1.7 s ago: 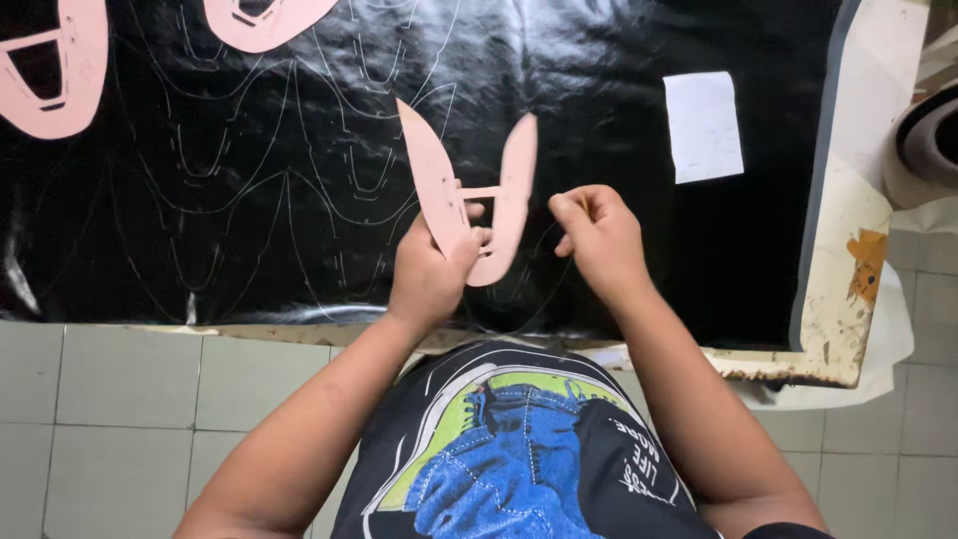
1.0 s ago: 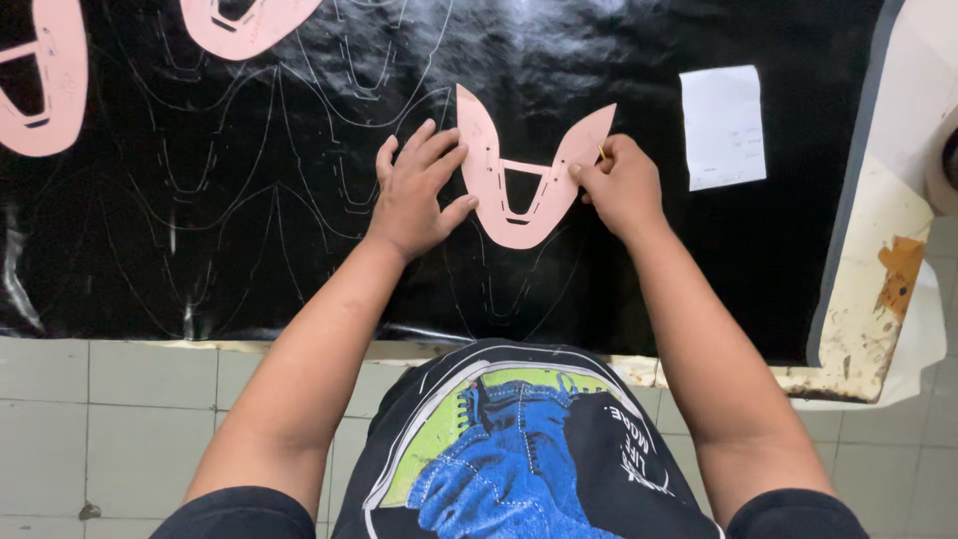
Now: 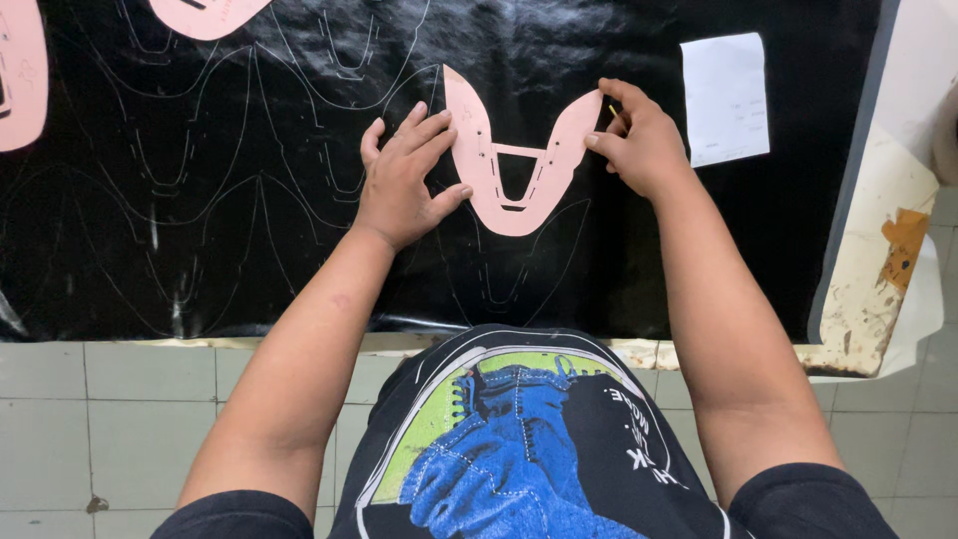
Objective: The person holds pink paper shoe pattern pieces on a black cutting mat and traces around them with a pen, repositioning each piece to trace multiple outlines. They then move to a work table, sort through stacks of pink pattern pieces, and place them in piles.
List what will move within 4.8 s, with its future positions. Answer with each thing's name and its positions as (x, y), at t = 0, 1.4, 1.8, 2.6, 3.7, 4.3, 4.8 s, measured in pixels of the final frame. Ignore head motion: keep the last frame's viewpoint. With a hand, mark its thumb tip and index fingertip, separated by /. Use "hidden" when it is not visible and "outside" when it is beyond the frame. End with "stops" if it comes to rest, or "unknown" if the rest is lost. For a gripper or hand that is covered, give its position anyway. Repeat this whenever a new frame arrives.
pink U-shaped shoe pattern piece: (519, 151) (529, 156) (534, 157) (527, 88) (538, 70) (559, 109) (557, 131)
thin gold tracing pen: (614, 111) (628, 120) (633, 121) (626, 54) (472, 88) (488, 3) (548, 113)
left hand: (468, 195)/(454, 135) (481, 198)/(464, 139) (486, 199)/(469, 142) (476, 130)/(458, 64) (514, 141)/(498, 117) (526, 148)/(523, 114) (527, 180)/(526, 159)
right hand: (591, 143)/(607, 82) (602, 145)/(618, 87) (607, 146)/(625, 88) (601, 79)/(615, 17) (461, 69)/(467, 68) outside (556, 101)/(556, 105)

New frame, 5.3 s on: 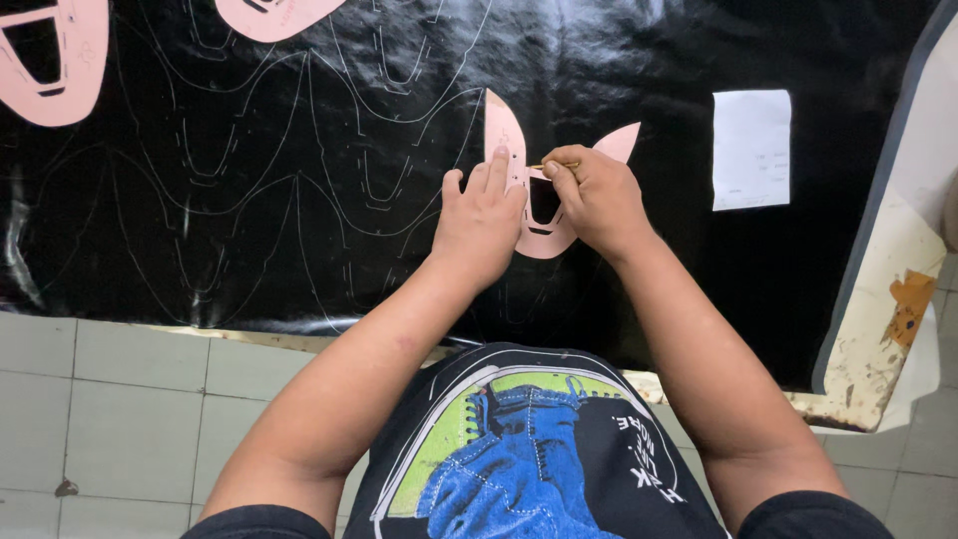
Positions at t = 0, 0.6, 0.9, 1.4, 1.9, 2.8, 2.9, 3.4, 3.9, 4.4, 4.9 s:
thin gold tracing pen: (551, 165) (551, 218) (591, 175) (600, 163) (623, 130) (595, 199) (585, 214) (515, 236) (510, 178) (489, 196) (546, 200)
left hand: (511, 221)/(512, 197) (527, 240)/(521, 195) (526, 237)/(524, 189) (537, 207)/(566, 164) (535, 215)/(581, 169) (528, 205)/(572, 163) (530, 192)/(554, 159) (500, 193)/(493, 177) (492, 180)/(500, 168) (524, 245)/(501, 204) (504, 232)/(500, 198)
right hand: (550, 166)/(547, 162) (555, 216)/(555, 213) (585, 175)/(589, 176) (604, 158)/(603, 158) (618, 126)/(620, 132) (600, 203)/(603, 199) (588, 218)/(591, 213) (519, 246)/(520, 238) (513, 189)/(513, 179) (494, 191)/(496, 188) (557, 203)/(555, 195)

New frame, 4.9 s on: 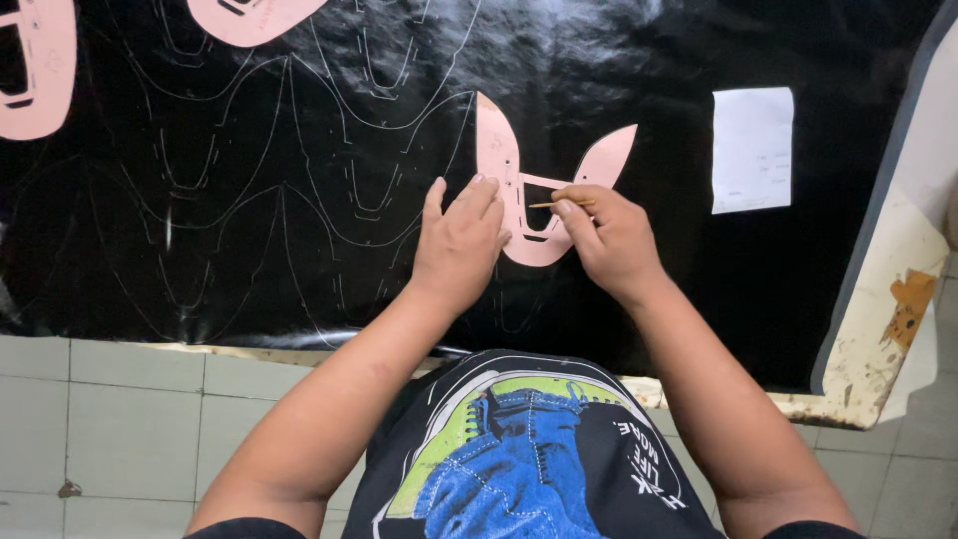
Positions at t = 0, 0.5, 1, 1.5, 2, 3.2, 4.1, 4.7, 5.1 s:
pink U-shaped shoe pattern piece: (545, 181) (545, 178) (548, 174) (544, 168) (543, 162) (544, 156) (547, 156) (551, 157) (538, 154)
thin gold tracing pen: (549, 204) (532, 189) (546, 209) (536, 220) (552, 224) (583, 178) (607, 162) (589, 142) (533, 132)
left hand: (507, 235)/(502, 201) (506, 235)/(510, 200) (512, 230)/(511, 196) (513, 231)/(506, 193) (512, 225)/(507, 188) (516, 218)/(554, 192) (519, 217)/(556, 191) (519, 221)/(506, 176) (521, 220)/(507, 174)
right hand: (561, 206)/(558, 198) (536, 207)/(535, 193) (548, 211)/(549, 205) (541, 224)/(541, 216) (553, 229)/(559, 226) (581, 178)/(584, 177) (604, 162)/(605, 160) (598, 141)/(597, 139) (544, 133)/(540, 128)

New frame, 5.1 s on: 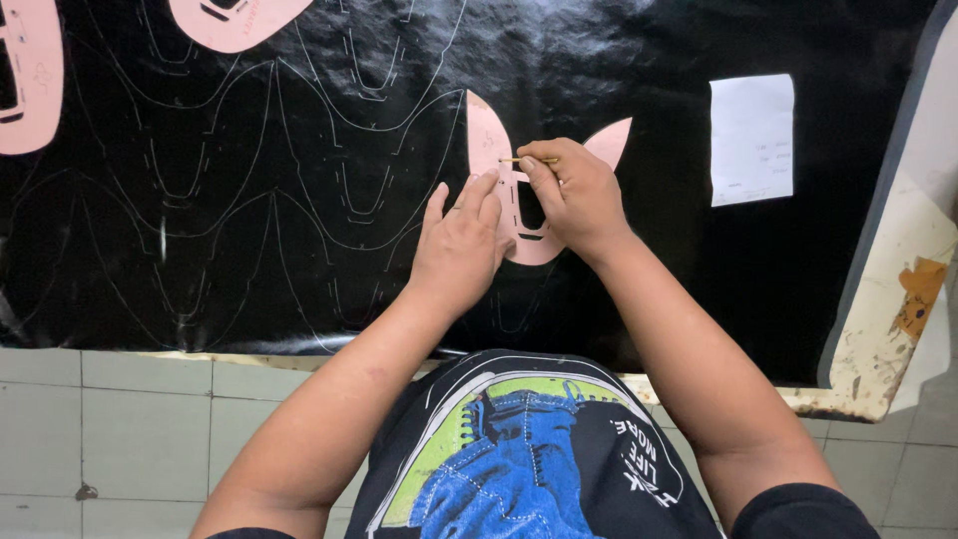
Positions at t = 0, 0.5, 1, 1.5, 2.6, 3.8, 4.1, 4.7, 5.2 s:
pink U-shaped shoe pattern piece: (524, 177) (525, 176) (539, 172) (485, 202) (542, 82) stops
thin gold tracing pen: (516, 159) (515, 180) hidden hidden (639, 55) stops
left hand: (510, 243)/(494, 198) (509, 244)/(492, 206) (507, 239)/(498, 180) (520, 276)/(485, 198) (483, 116)/(481, 48) (485, 120)/(479, 52) (484, 121)/(476, 54) stops
right hand: (527, 160)/(524, 154) (519, 182)/(521, 178) (629, 159)/(616, 144) (513, 241)/(493, 224) (608, 73)/(639, 27) (609, 99)/(645, 12) stops

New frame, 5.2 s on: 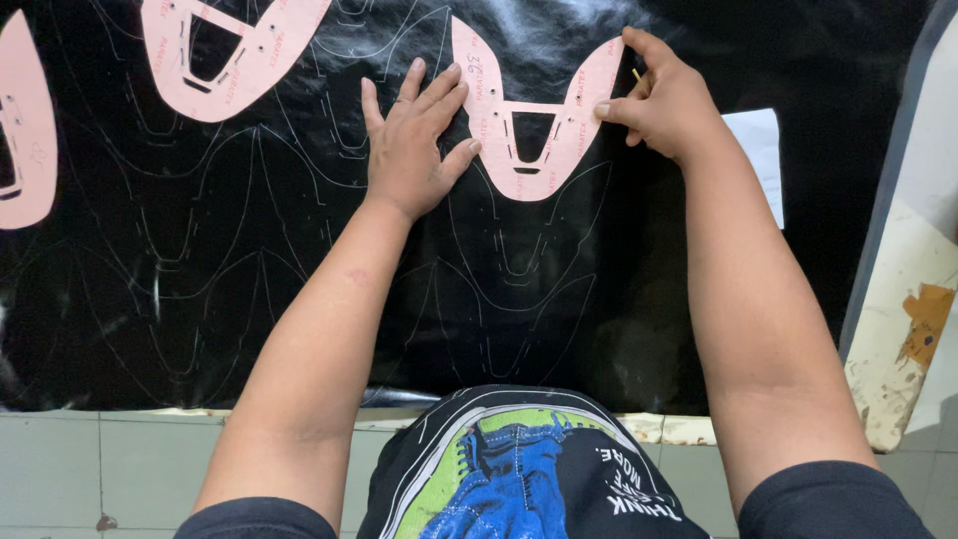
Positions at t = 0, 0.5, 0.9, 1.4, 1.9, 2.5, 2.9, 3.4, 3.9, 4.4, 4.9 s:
pink U-shaped shoe pattern piece: (533, 108) (536, 107) (544, 101) (554, 92) (562, 106) (565, 109) (558, 110) (546, 110) stops
thin gold tracing pen: (638, 76) (640, 77) (636, 65) (502, 142) (498, 73) (493, 7) (539, 63) (553, 95) (554, 107) (561, 160) (593, 95)
left hand: (478, 145)/(465, 86) (482, 148)/(484, 110) (516, 167)/(516, 151) (547, 192)/(540, 185) (542, 164)/(536, 153) (536, 150)/(537, 132) (527, 148)/(524, 125) (525, 171)/(514, 122) (529, 180)/(520, 111) (520, 147)/(516, 126) (522, 154)/(554, 111)
right hand: (604, 120)/(635, 32) (606, 117)/(637, 29) (609, 91)/(629, 37) (493, 128)/(499, 128) (487, 52)/(499, 51) outside (538, 39)/(545, 41) (555, 90)/(554, 91) (560, 97)/(557, 100) (564, 153)/(569, 153) (597, 82)/(597, 88)

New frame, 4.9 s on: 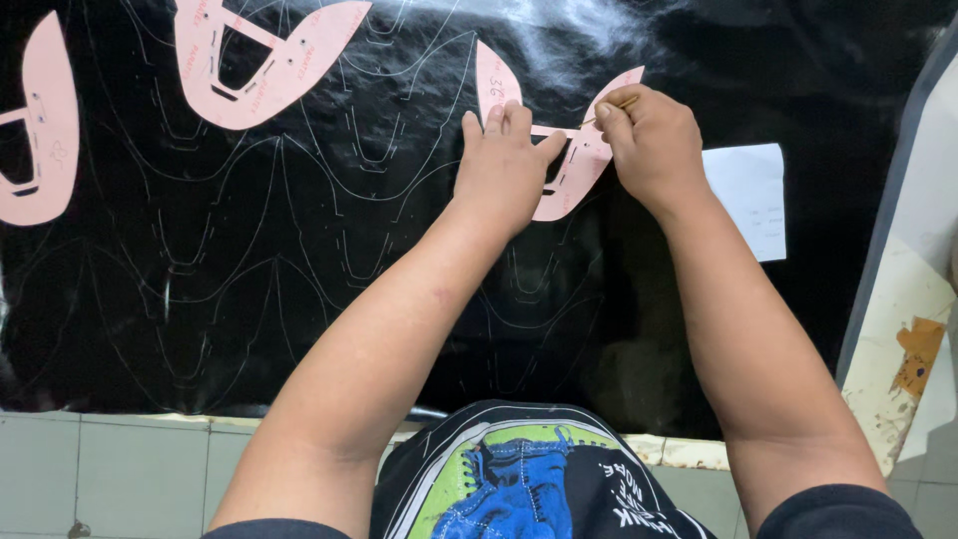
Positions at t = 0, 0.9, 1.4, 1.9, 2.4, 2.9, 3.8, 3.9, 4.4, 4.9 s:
pink U-shaped shoe pattern piece: (554, 132) (557, 134) (552, 132) (541, 126) (535, 122) stops
thin gold tracing pen: (597, 118) (642, 58) (642, 60) (560, 202) (496, 175) (546, 163) (555, 169) (575, 149) (561, 163) (581, 129)
left hand: (527, 171)/(559, 132) (527, 176)/(580, 126) (522, 180)/(578, 123) (498, 169)/(505, 134) (486, 130)/(498, 129) (507, 178)/(497, 114) (506, 172)/(498, 113) stops
right hand: (602, 107)/(601, 112) (647, 44)/(645, 49) (653, 47)/(648, 50) (563, 204)/(567, 198) (498, 181)/(501, 175) (560, 146)/(556, 148) (557, 164)/(560, 164) (577, 145)/(579, 143) (560, 164)/(565, 163) (587, 126)/(587, 125)

